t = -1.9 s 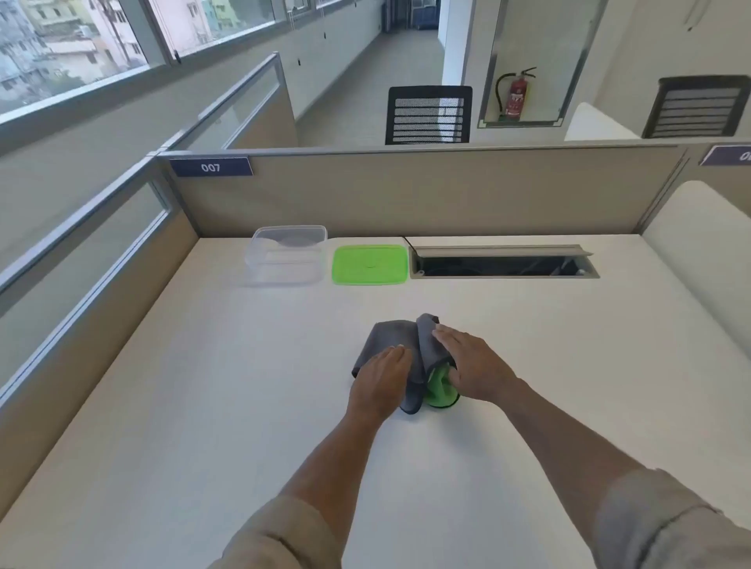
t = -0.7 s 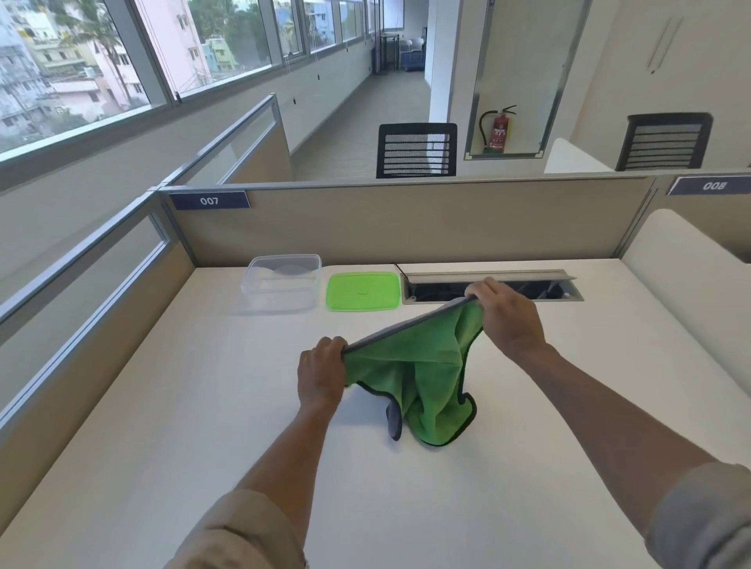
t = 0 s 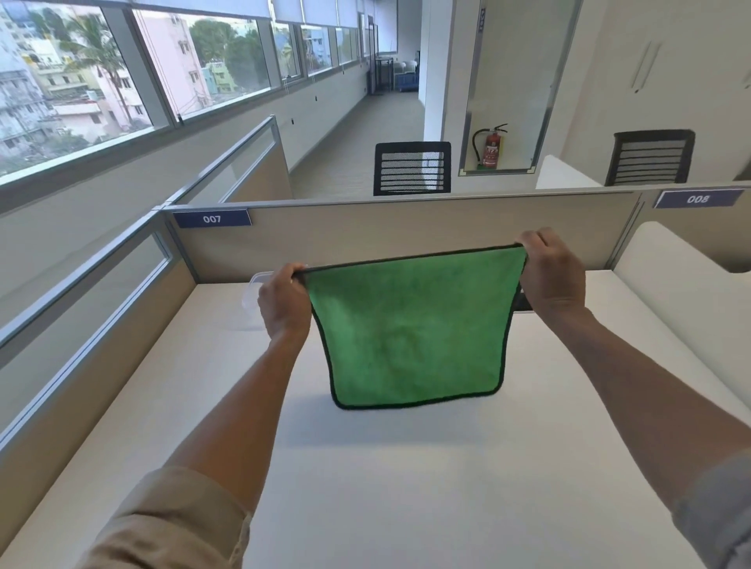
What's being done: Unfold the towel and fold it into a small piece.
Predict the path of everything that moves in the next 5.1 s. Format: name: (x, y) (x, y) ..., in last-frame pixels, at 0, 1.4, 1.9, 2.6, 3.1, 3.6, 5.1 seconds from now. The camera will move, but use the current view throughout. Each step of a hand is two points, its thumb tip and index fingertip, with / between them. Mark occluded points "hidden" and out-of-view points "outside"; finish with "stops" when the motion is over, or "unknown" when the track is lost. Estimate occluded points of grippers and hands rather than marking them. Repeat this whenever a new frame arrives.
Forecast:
green and grey towel: (414, 328) (400, 408) (402, 403) (400, 403) (403, 405) (399, 403) (453, 404)
left hand: (291, 277)/(302, 266) (311, 367)/(312, 369) (322, 356)/(321, 357) (332, 368)/(323, 370) (325, 376)/(317, 381) (324, 371)/(311, 380) (474, 365)/(468, 378)
right hand: (537, 256)/(525, 242) (499, 377)/(497, 382) (491, 370)/(491, 373) (480, 380)/(480, 366) (301, 446)/(318, 419) (322, 421)/(320, 414) (492, 433)/(490, 441)

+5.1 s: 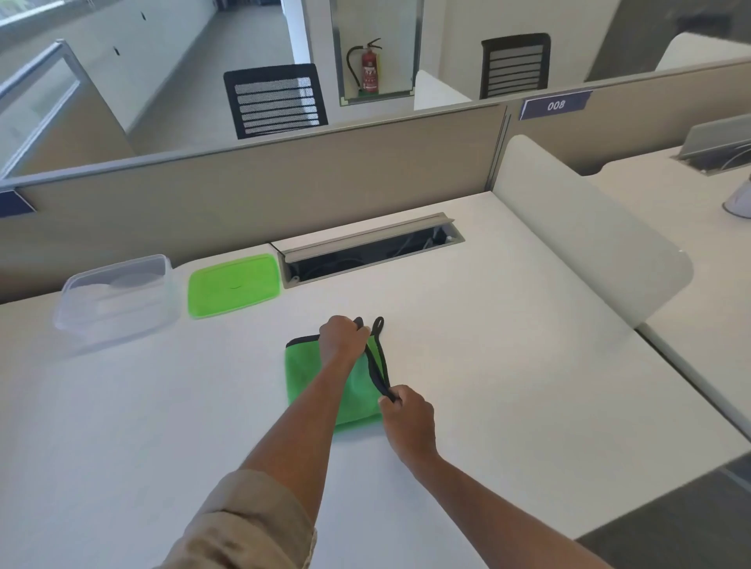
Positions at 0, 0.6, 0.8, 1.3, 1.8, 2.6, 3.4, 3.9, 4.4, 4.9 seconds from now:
green and grey towel: (346, 381) (336, 380) (333, 384) (340, 383) (336, 382) (332, 380) (327, 355) (330, 356) (330, 358) (321, 360)
left hand: (364, 331)/(360, 346) (375, 355)/(378, 350) (354, 371)/(354, 359) (332, 438)/(313, 386) (288, 441)/(304, 435) (303, 427)/(302, 404) (284, 348)/(277, 366) (288, 348)/(278, 362) (287, 347)/(283, 377) (273, 353)/(283, 371)
right hand: (390, 402)/(388, 411) (391, 410)/(405, 406) (387, 412)/(397, 396) (388, 442)/(381, 411) (394, 424)/(381, 413) (378, 389)/(377, 377) (360, 326)/(374, 324) (365, 326)/(377, 331) (366, 329)/(379, 338) (353, 332)/(375, 346)

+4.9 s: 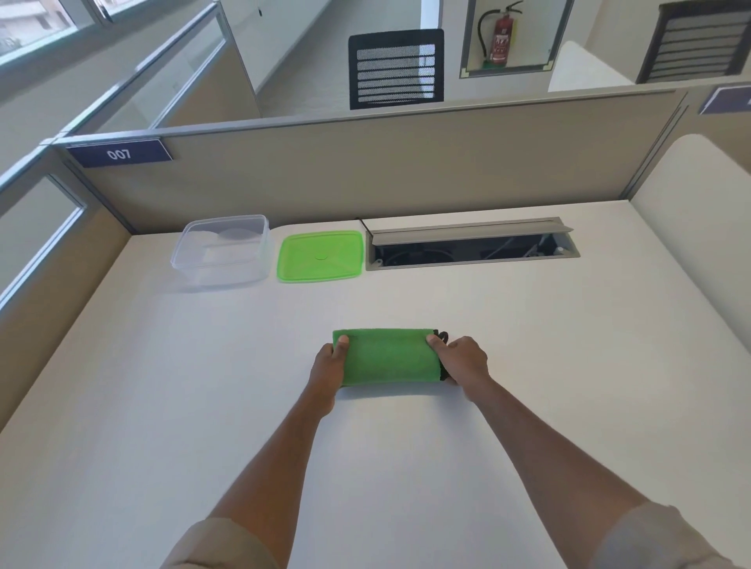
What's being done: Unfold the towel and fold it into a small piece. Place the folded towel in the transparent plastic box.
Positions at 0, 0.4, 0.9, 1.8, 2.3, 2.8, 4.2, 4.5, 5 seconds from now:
green and grey towel: (388, 355) (378, 365) (344, 362) (208, 248) (197, 217) (205, 230) (207, 244) stops
left hand: (343, 337)/(349, 355) (328, 345)/(334, 363) (295, 344)/(297, 363) (172, 236)/(170, 249) (168, 210)/(161, 221) (182, 227)/(171, 230) (191, 222)/(178, 221) (256, 249)/(257, 251) (274, 279)/(288, 273)
right hand: (428, 335)/(448, 356) (416, 349)/(428, 360) (383, 345)/(394, 341) (259, 232)/(270, 227) (237, 206)/(252, 208) (241, 222)/(253, 217) (254, 225)/(258, 221) (295, 234)/(293, 236) (362, 281)/(352, 277)

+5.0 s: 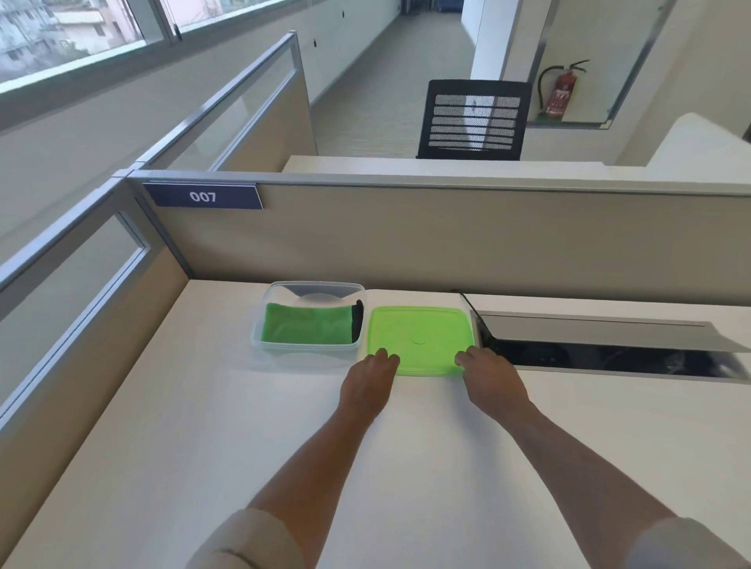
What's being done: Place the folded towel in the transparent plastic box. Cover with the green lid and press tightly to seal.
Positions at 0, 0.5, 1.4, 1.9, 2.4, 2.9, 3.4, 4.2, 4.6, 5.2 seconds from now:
green plastic lid: (419, 340) (421, 347) (436, 334) (383, 319) (329, 315) (317, 318) stops
left hand: (375, 372)/(389, 364) (371, 373)/(385, 367) (383, 327)/(381, 314) (322, 327)/(310, 299) (274, 316)/(260, 290) (272, 312)/(256, 293) (277, 309)/(261, 292) (279, 306)/(260, 286) (278, 308)/(259, 285) (272, 309)/(258, 282)
right hand: (484, 388)/(470, 380) (486, 381)/(467, 374) (504, 354)/(501, 345) (436, 317)/(457, 308) (371, 312)/(384, 295) (354, 316)/(366, 299) (357, 309)/(364, 290) (357, 305)/(363, 284) stops

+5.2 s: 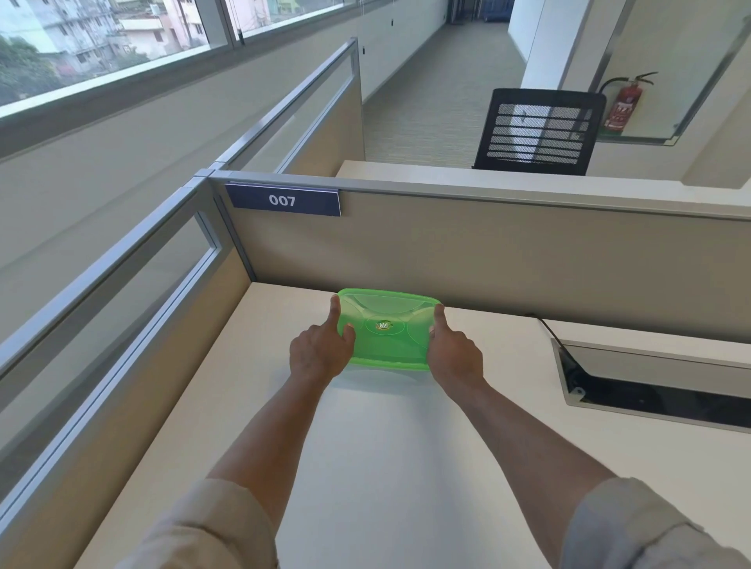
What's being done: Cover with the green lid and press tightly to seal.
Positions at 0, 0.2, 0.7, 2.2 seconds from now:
left hand: (346, 323)/(333, 293) (338, 322)/(331, 292) (338, 327)/(332, 294) (385, 330)/(375, 302)
right hand: (441, 330)/(444, 304) (440, 330)/(445, 304) (438, 328)/(444, 302) (398, 333)/(411, 308)

